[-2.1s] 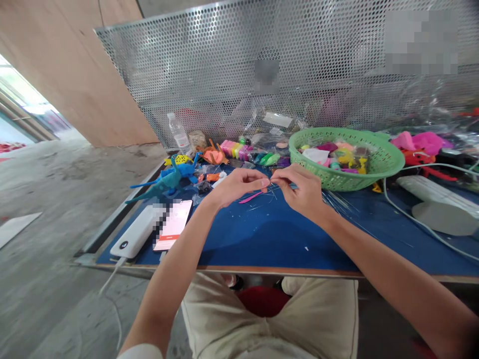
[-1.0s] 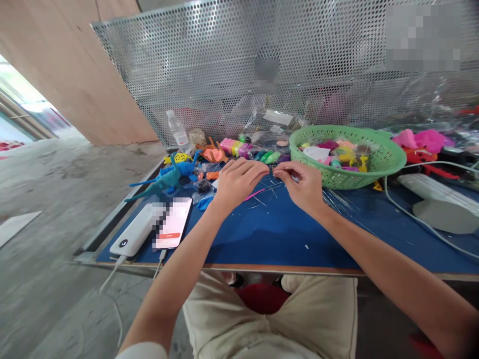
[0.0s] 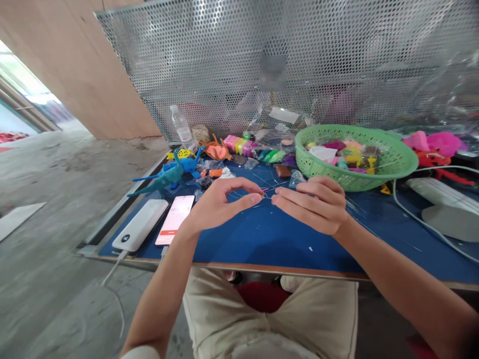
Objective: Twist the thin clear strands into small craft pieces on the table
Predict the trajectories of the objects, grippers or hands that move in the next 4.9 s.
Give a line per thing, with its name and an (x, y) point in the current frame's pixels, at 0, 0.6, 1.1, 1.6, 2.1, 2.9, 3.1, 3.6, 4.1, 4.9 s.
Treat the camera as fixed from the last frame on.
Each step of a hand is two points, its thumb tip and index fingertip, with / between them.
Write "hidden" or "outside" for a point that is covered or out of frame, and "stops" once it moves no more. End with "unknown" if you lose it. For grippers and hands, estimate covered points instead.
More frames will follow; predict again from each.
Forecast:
thin clear strand: (268, 197) (271, 195) (272, 188) (279, 182) (278, 191) (288, 170) (290, 161) (285, 166) stops
left hand: (261, 198)/(265, 194) (269, 196)/(268, 193) (269, 188)/(269, 188) (276, 185)/(278, 179) (279, 194)/(276, 195) (271, 175)/(287, 168) (280, 167)/(288, 164) (277, 171)/(282, 168) (275, 172)/(278, 168) (278, 173)/(278, 175)
right hand: (277, 202)/(270, 206) (278, 196)/(270, 201) (277, 189)/(274, 191) (285, 180)/(281, 183) (285, 185)/(282, 190) (291, 169)/(289, 172) (298, 162)/(293, 164) (291, 169)/(284, 161) (288, 170)/(281, 162) (287, 172)/(281, 160)

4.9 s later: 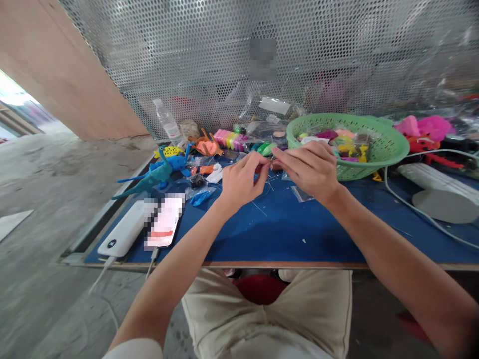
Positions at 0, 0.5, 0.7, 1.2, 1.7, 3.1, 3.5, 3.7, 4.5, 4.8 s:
left hand: (266, 165)/(266, 167) (264, 166)/(264, 169) (263, 167)/(264, 169) (265, 164)/(270, 163) (267, 165)/(268, 168) (266, 170)/(269, 172) (262, 169)/(265, 171) (265, 170)/(267, 176) (263, 172)/(266, 175) (259, 173)/(264, 175)
right hand: (276, 164)/(269, 151) (274, 163)/(267, 160) (276, 164)/(269, 165) (279, 164)/(270, 161) (278, 167)/(273, 164) (275, 167)/(273, 162) (277, 166)/(274, 170) (279, 164)/(274, 165) (276, 169)/(272, 170) (274, 166)/(277, 177)

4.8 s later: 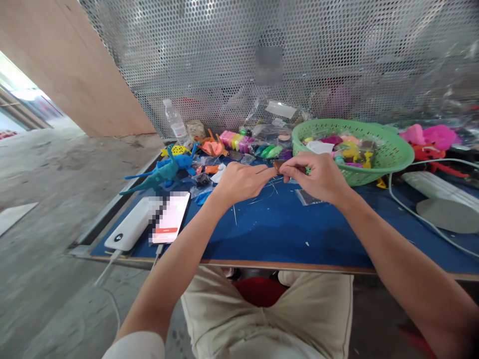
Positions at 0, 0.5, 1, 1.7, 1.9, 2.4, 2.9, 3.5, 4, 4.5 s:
left hand: (267, 174)/(271, 176) (280, 168)/(278, 179) (276, 171)/(278, 172) (278, 170)/(272, 184) (281, 171)/(274, 185) (276, 174)/(275, 179) (269, 174)/(271, 175) (267, 175)/(268, 178) (271, 171)/(270, 167) (272, 170)/(272, 169)
right hand: (282, 168)/(284, 179) (286, 171)/(279, 167) (284, 165)/(282, 168) (286, 169)/(281, 170) (286, 172)/(280, 171) (283, 171)/(282, 171) (279, 168)/(279, 176) (279, 169)/(280, 179) (284, 165)/(281, 167) (281, 168)/(276, 166)

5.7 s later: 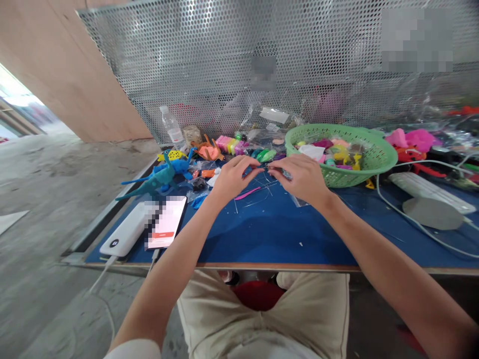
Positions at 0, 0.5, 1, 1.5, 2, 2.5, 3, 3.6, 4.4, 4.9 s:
thin clear strand: (266, 168) (267, 169) (265, 166) (266, 174) (267, 186) (267, 185) (266, 184) (266, 185) (265, 179) (268, 173)
left hand: (261, 170)/(260, 166) (263, 172)/(264, 172) (261, 170)/(261, 171) (263, 179)/(262, 176) (266, 189)/(261, 187) (266, 188)/(262, 185) (264, 186)/(258, 185) (264, 184)/(258, 186) (260, 180)/(260, 180) (262, 173)/(263, 174)
right hand: (272, 171)/(269, 168) (273, 171)/(269, 170) (272, 169)/(269, 170) (273, 174)/(269, 175) (271, 188)/(266, 188) (269, 185)/(267, 187) (269, 185)/(267, 186) (267, 187)/(269, 191) (271, 183)/(267, 182) (280, 176)/(273, 177)

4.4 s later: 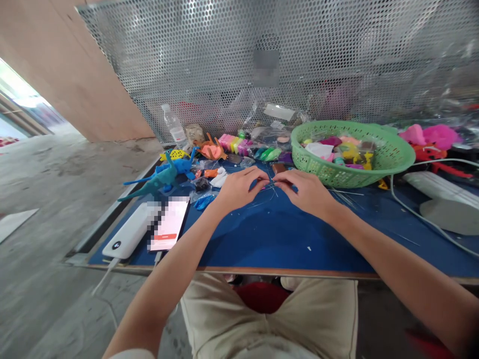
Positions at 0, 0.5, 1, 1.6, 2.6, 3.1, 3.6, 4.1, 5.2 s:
thin clear strand: (271, 181) (274, 175) (277, 181) (276, 187) (268, 194) (263, 179) (268, 192) (264, 199) (262, 201)
left hand: (265, 181)/(266, 181) (268, 174)/(269, 175) (275, 183)/(274, 183) (278, 189)/(276, 186) (266, 196)/(267, 195) (246, 170)/(251, 169) (255, 199)/(264, 194) (258, 200)/(261, 201) (257, 204)/(261, 204)
right hand: (278, 184)/(273, 183) (287, 177)/(280, 178) (283, 177)/(280, 181) (280, 184)/(278, 185) (269, 193)/(270, 194) (277, 183)/(277, 185) (269, 191)/(270, 195) (267, 198)/(268, 200) (270, 202)/(262, 204)

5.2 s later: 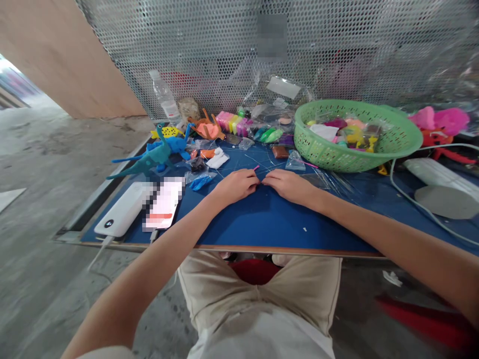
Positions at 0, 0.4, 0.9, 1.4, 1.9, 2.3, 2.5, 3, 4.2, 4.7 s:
thin clear strand: (260, 182) (261, 182) (260, 177) (272, 154) (276, 168) (276, 167) (275, 168) (275, 168) (274, 160) (275, 161)
left hand: (255, 186)/(259, 186) (254, 186)/(257, 187) (254, 177)/(258, 178) (266, 154)/(268, 154) (277, 169)/(272, 166) (277, 169)/(271, 168) (276, 170)/(270, 169) (275, 171)/(270, 169) (266, 165)/(268, 160) (268, 164)/(268, 162)
right hand: (269, 183)/(260, 186) (269, 185)/(261, 188) (266, 176)/(262, 178) (279, 161)/(274, 160) (284, 168)/(277, 171) (285, 168)/(276, 171) (285, 169)/(274, 172) (285, 169)/(275, 173) (280, 165)/(276, 161) (282, 165)/(279, 163)

